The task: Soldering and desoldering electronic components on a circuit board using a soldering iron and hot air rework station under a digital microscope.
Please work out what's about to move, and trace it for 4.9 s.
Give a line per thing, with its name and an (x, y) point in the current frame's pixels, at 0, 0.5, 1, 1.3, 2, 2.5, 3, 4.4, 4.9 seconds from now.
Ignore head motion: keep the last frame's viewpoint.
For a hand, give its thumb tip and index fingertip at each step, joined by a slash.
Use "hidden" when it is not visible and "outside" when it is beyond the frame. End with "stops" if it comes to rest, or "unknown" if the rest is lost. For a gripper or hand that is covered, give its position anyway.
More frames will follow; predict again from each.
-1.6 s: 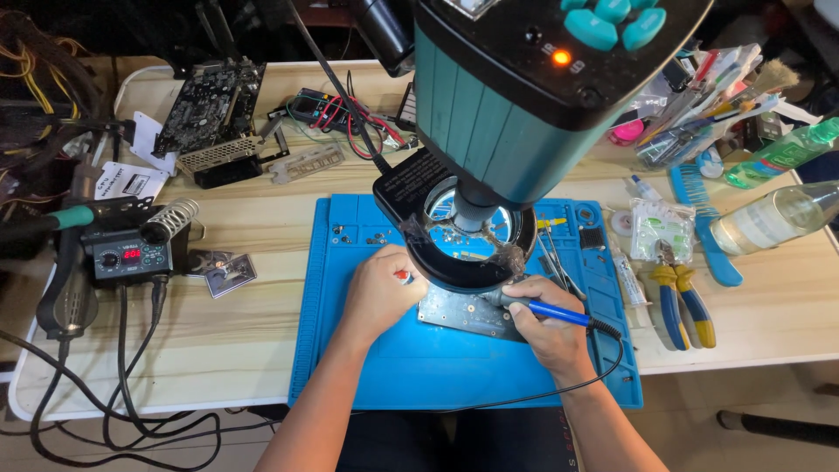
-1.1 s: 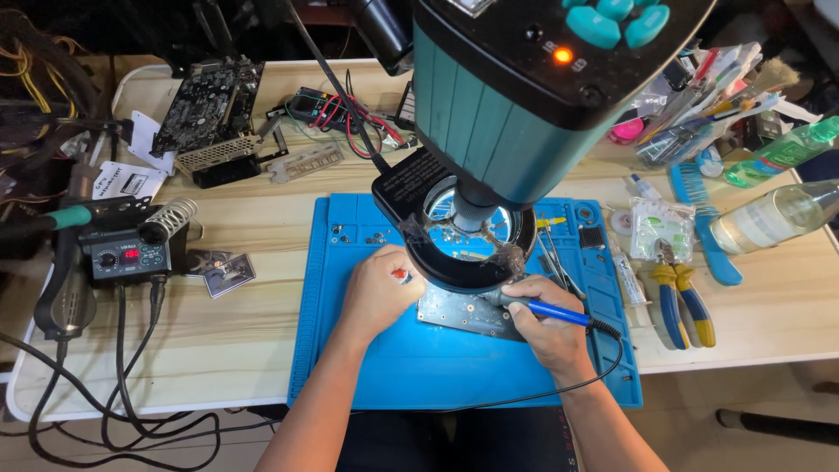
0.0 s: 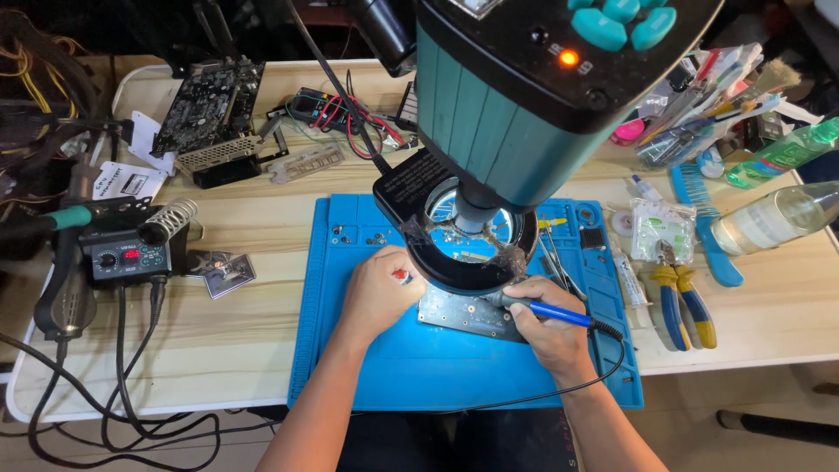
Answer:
blue-handled soldering iron: (531, 307) (532, 306) (531, 306) (530, 306) (531, 306) (548, 306) (557, 301) (529, 332) (591, 297)
red and white solder wire spool: (401, 275) (402, 275) (402, 275) (402, 275) (402, 275) (402, 274) (274, 260) (281, 247) (281, 247)
small dark graphics card circuit board: (472, 308) (472, 308) (472, 308) (472, 308) (472, 308) (472, 308) (479, 303) (479, 288) (510, 284)
left hand: (416, 283)/(414, 286) (418, 282)/(414, 287) (416, 283)/(413, 288) (417, 283)/(414, 289) (418, 284)/(414, 286) (420, 282)/(418, 283) (295, 248)/(294, 248) (442, 328)/(433, 305) (438, 302)/(425, 280)
right hand: (514, 302)/(505, 292) (513, 303)/(504, 293) (512, 303)/(504, 293) (512, 302)/(503, 291) (513, 303)/(505, 292) (526, 300)/(521, 288) (544, 296)/(543, 272) (511, 326)/(505, 320) (546, 288)/(569, 291)

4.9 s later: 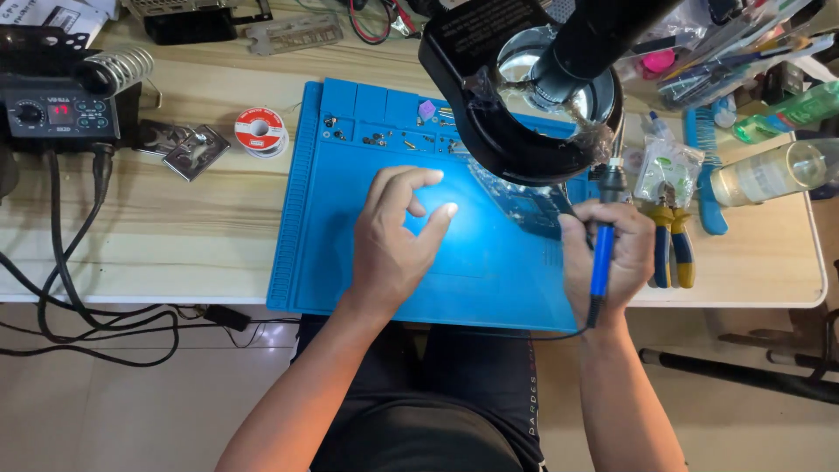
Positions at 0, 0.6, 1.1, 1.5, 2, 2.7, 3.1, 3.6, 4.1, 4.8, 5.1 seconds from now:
blue-handled soldering iron: (607, 220) (613, 233) (600, 243) (595, 245) (587, 223) (580, 221) (603, 220) (619, 247) (588, 247) (582, 234) (506, 244)
small dark graphics card circuit board: (524, 199) (522, 214) (515, 229) (514, 232) (531, 262) (528, 257) (524, 253) (518, 242) (508, 247) (525, 219) (494, 211)
left hand: (448, 208)/(438, 182) (470, 196)/(453, 172) (471, 210)/(451, 193) (472, 218)/(451, 196) (483, 241)/(487, 205) (483, 219)/(480, 192) (468, 210)/(466, 198) (475, 227)/(455, 201) (464, 231)/(444, 210) (435, 220)/(425, 196) (371, 241)/(367, 222)
right hand: (559, 209)/(586, 213) (562, 229)/(598, 228) (561, 237)/(580, 234) (558, 240)/(572, 236) (562, 246)/(579, 215) (560, 242)/(576, 215) (568, 237)/(594, 215) (565, 254)/(575, 261) (550, 252)/(557, 257) (558, 238)/(537, 245) (509, 251)/(483, 248)

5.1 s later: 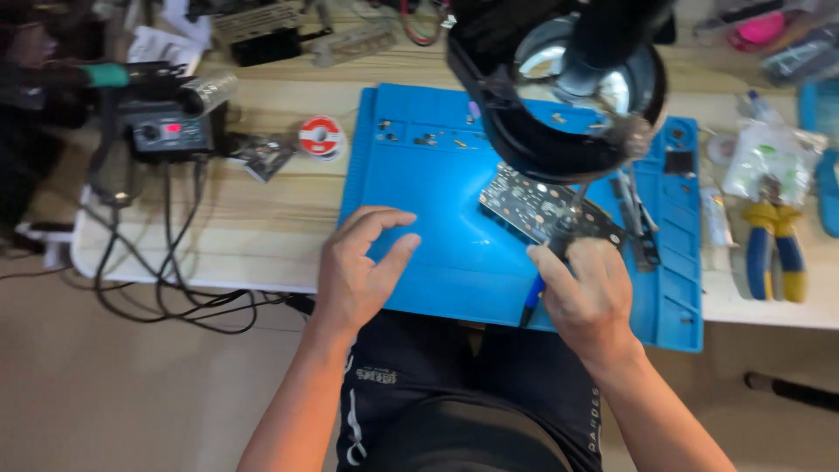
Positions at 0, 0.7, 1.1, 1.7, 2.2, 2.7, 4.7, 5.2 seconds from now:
blue-handled soldering iron: (557, 246) (549, 250) (584, 227) (589, 223) (593, 218) (583, 215) (381, 434) (400, 466)
small dark graphics card circuit board: (544, 212) (531, 224) (527, 227) (529, 227) (531, 224) (523, 221) (549, 238) (549, 238)
black hot air gun: (113, 147) (113, 147) (108, 149) (98, 125) (97, 123) (97, 124) outside outside
left hand: (417, 242)/(413, 223) (67, 185)/(85, 181) (143, 154)/(121, 153) (130, 153)/(111, 164) (131, 150)/(116, 172) (132, 153)/(113, 164) (372, 422)/(363, 423) unknown
right hand: (559, 255)/(532, 251) (513, 271)/(528, 250) (517, 284)/(569, 220) (518, 281)/(571, 218) (519, 279)/(571, 217) (513, 278)/(563, 215) (392, 460)/(366, 465) outside

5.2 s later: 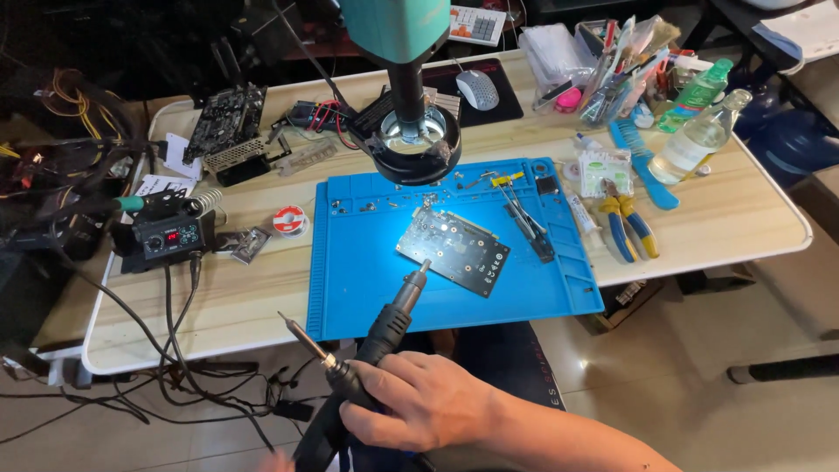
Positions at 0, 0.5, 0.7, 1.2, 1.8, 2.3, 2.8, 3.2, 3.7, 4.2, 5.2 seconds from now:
blue-handled soldering iron: (351, 387) (353, 408) (375, 381) (513, 286) (506, 229) (496, 231) stops
black hot air gun: (370, 354) (371, 366) (384, 351) (312, 306) (347, 230) (352, 228) stops
right hand: (359, 410)/(351, 409) (369, 421)/(347, 430) (381, 414)/(368, 408) (498, 290)/(504, 276) (494, 226)/(490, 221) (484, 224)/(486, 220) (479, 221)/(481, 219) (483, 230)/(481, 228) (481, 229)/(479, 226) (480, 230)/(479, 227) (485, 225)/(482, 221)

